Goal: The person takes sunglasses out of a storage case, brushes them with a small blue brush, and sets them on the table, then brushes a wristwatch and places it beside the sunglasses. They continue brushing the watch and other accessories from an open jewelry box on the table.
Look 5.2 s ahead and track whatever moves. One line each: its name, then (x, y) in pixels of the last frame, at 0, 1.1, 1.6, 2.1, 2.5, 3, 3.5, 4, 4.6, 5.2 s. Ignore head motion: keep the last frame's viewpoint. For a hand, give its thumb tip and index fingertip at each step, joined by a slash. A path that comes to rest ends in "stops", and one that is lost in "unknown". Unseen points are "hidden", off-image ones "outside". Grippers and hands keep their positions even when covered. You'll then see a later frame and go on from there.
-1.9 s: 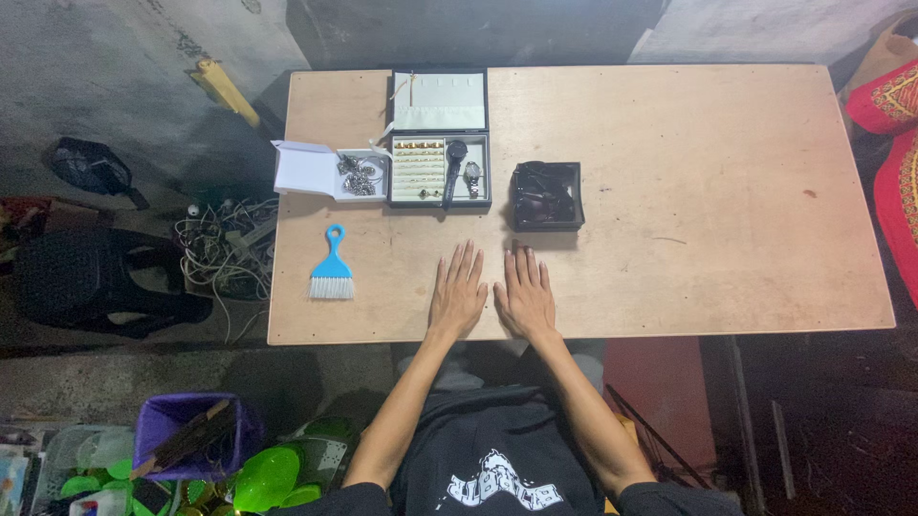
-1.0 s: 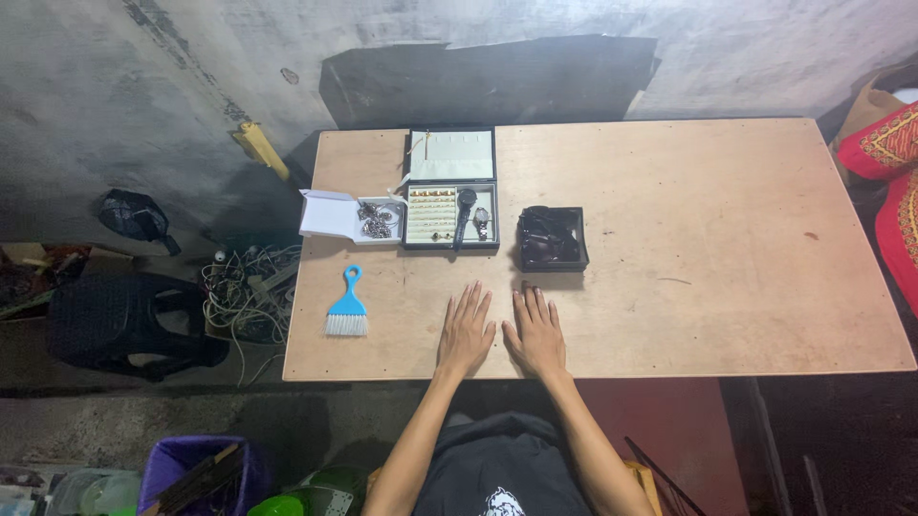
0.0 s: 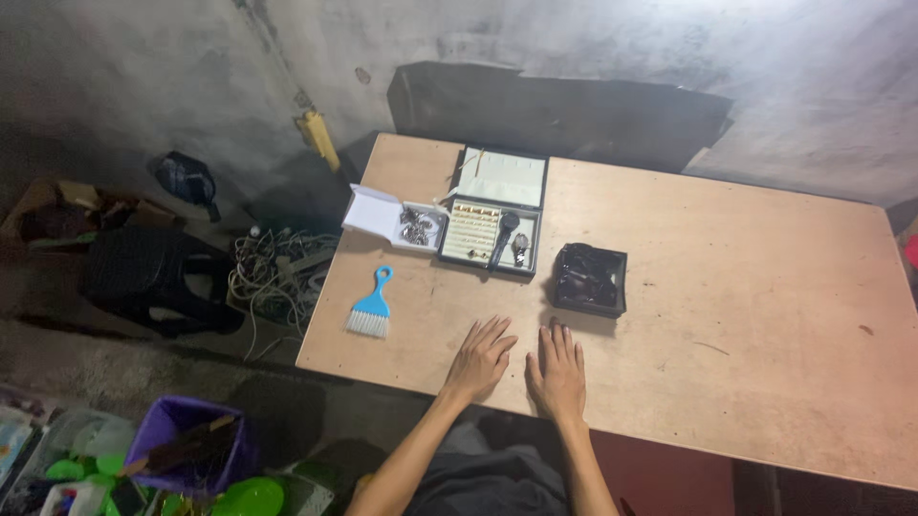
small blue brush: (373, 305) (447, 323) (518, 335) (563, 335) (572, 339) (570, 336) (601, 360) (583, 366) (559, 354) (548, 357)
purple oversized sunglasses: (585, 290) (585, 290) (585, 290) (585, 290) (585, 290) (588, 284) (552, 283) (528, 329) (520, 320) (516, 327)
left hand: (506, 356)/(514, 338) (456, 338)/(435, 305) (508, 365)/(514, 322) (534, 326)/(543, 304) (576, 286)/(561, 278) (570, 279)/(562, 272) (530, 272)/(528, 262) (506, 303)/(507, 296) (502, 315)/(515, 308) (499, 319)/(519, 314)
right hand: (530, 356)/(545, 326) (504, 355)/(507, 339) (502, 343)/(509, 327) (546, 337)/(561, 326) (555, 339)/(572, 332) (555, 335)/(573, 327) (585, 356)/(595, 348) (573, 366)/(572, 350) (548, 353)/(552, 343) (533, 353)/(543, 342)

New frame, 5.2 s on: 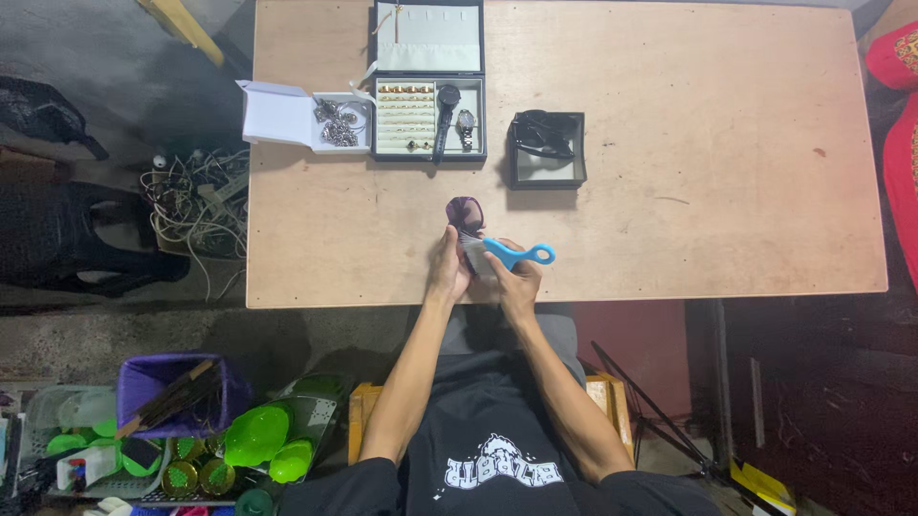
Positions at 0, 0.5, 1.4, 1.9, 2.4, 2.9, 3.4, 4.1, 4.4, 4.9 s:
small blue brush: (505, 255) (502, 263) (511, 261) (493, 256) (530, 227) (534, 240) (550, 252) (517, 247) (494, 255) (467, 257)
purple oversized sunglasses: (468, 229) (468, 233) (476, 230) (480, 239) (483, 245) (486, 245) (497, 227) (480, 233) (472, 237) (477, 240)
left hand: (447, 225)/(468, 214) (453, 231)/(472, 210) (459, 236)/(480, 222) (468, 244)/(482, 228) (470, 240)/(485, 231) (485, 235)/(492, 224) (491, 240)/(492, 221) (469, 236)/(469, 226) (442, 245)/(442, 235) (446, 243)/(446, 235)
right hand: (488, 256)/(497, 241) (486, 263)/(495, 258) (495, 256)/(502, 244) (479, 253)/(481, 237) (513, 220)/(519, 208) (515, 232)/(519, 218) (538, 239)/(542, 230) (505, 244)/(507, 228) (492, 258)/(487, 230) (468, 258)/(465, 234)

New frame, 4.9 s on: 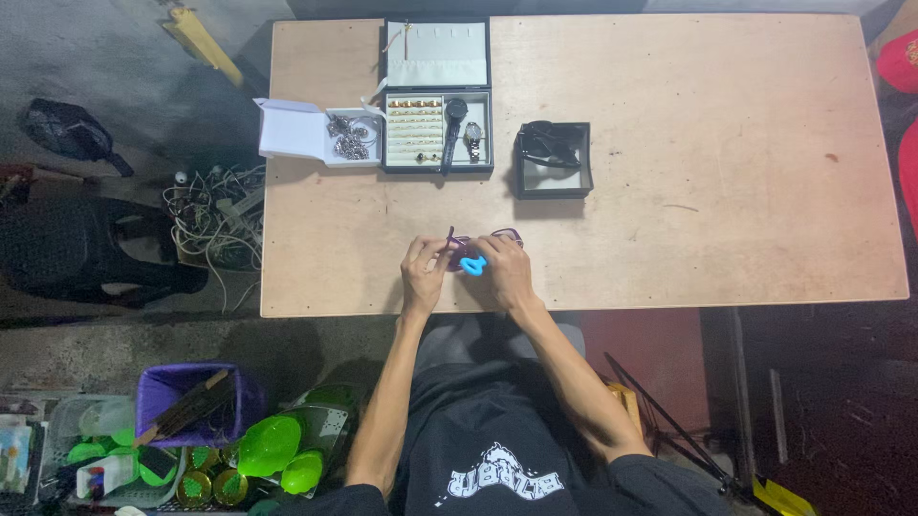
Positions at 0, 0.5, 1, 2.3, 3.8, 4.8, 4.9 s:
small blue brush: (473, 262) (560, 249) (566, 260) (496, 255) (514, 255) (562, 246) (594, 247)
purple oversized sunglasses: (483, 247) (487, 252) (486, 251) (488, 243) (490, 244) (502, 253) (501, 256)
left hand: (453, 249)/(453, 241) (462, 249)/(461, 242) (468, 272)/(459, 237) (473, 276)/(462, 231) (475, 275)/(463, 240) (485, 283)/(474, 258) (485, 285)/(474, 262)
right hand: (474, 263)/(471, 240) (533, 237)/(536, 226) (549, 255)/(552, 234) (489, 262)/(489, 242) (503, 260)/(505, 249) (556, 242)/(560, 230) (581, 241)/(590, 230)

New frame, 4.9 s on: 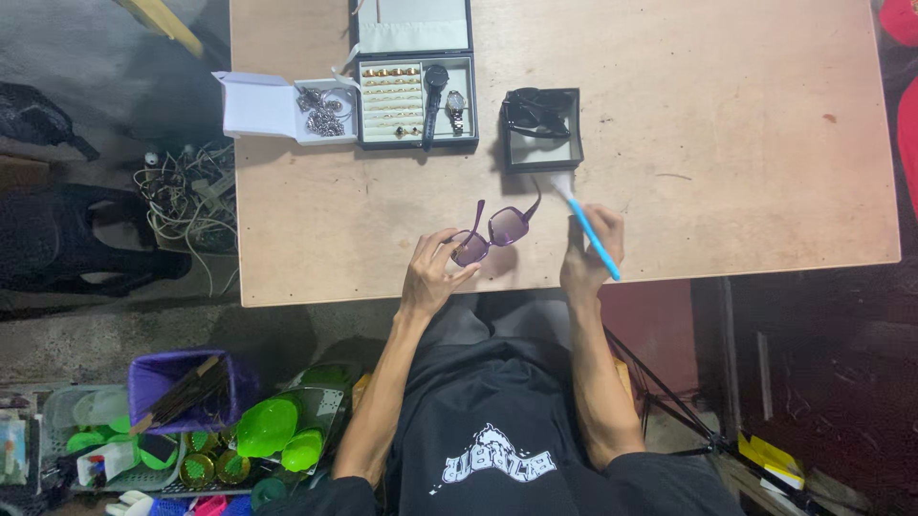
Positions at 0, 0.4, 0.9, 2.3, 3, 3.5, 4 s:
small blue brush: (585, 225) (562, 216) (558, 212) (562, 216) (562, 216) (562, 216) (580, 208)
purple oversized sunglasses: (489, 236) (474, 226) (474, 227) (481, 235) (475, 236) (515, 239) (621, 197)
left hand: (474, 268)/(461, 245) (460, 254)/(445, 238) (459, 255)/(446, 237) (461, 259)/(463, 218) (461, 247)/(453, 207) (499, 210)/(492, 209) (594, 227)/(573, 193)
right hand: (572, 218)/(581, 207) (555, 221)/(582, 196) (553, 224)/(572, 200) (521, 229)/(521, 203) (489, 266)/(490, 223) (534, 262)/(535, 241) (634, 219)/(636, 212)

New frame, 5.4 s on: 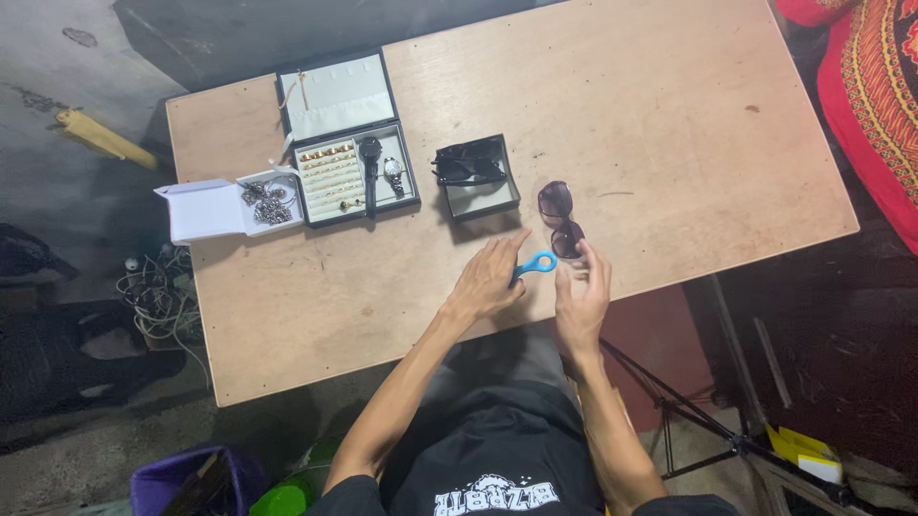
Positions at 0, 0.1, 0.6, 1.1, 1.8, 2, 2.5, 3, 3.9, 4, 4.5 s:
small blue brush: (524, 268) (525, 265) (509, 272) (502, 286) (506, 284) (501, 282) (459, 287) (459, 283) (540, 259) (543, 284) (492, 269)
black sunglasses with brown lenses: (469, 166) (469, 166) (469, 166) (463, 140) (433, 275) (433, 280) (436, 279) (435, 274) (436, 275) (437, 275) (432, 261)
left hand: (517, 283)/(525, 229) (522, 281)/(528, 224) (477, 187)/(480, 154) (438, 146)/(437, 130) (389, 282)/(393, 276) (390, 289)/(393, 282) (396, 292)/(394, 282) (384, 291)/(379, 281) stops
right hand: (562, 273)/(581, 247) (541, 282)/(558, 257) (519, 273)/(511, 263) (499, 290)/(500, 277) (505, 286)/(506, 273) (499, 286)/(502, 271) (460, 301)/(455, 286) (460, 300)/(451, 280) (530, 260)/(536, 248) (528, 286)/(533, 272) (482, 276)/(490, 264)

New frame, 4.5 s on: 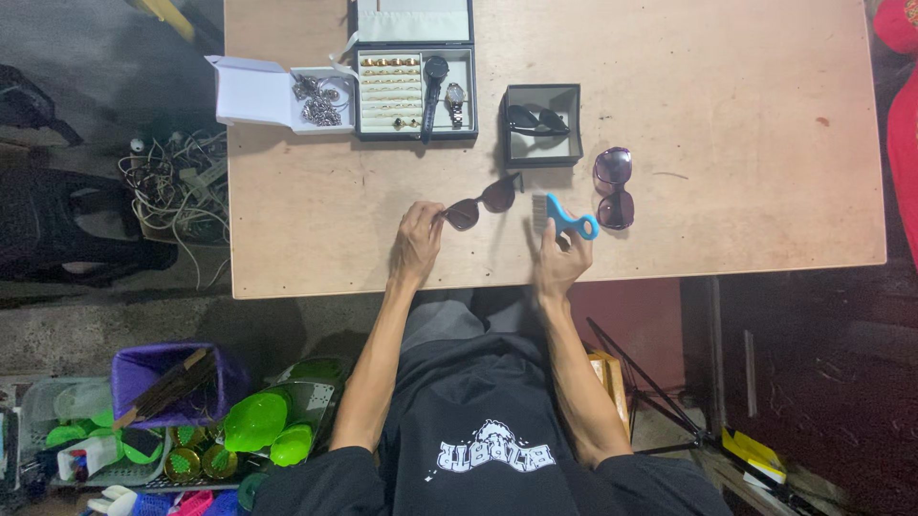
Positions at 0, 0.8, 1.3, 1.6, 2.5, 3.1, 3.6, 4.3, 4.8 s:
small blue brush: (561, 218) (489, 198) (470, 231) (465, 233) (567, 254) (558, 257) (591, 251) (552, 248) (525, 277)
left hand: (441, 219)/(440, 207) (440, 218)/(440, 210) (438, 215)/(438, 205) (437, 217)/(437, 207) (481, 232)/(487, 205) (476, 204)/(483, 198) (488, 197)/(494, 180) (479, 221)/(488, 192) (456, 218)/(486, 192)
right hand: (548, 223)/(560, 212) (498, 219)/(493, 197) (484, 246)/(473, 220) (479, 249)/(470, 223) (555, 257)/(564, 245) (548, 260)/(559, 247) (573, 252)/(589, 238) (532, 248)/(552, 227) (507, 266)/(510, 241)

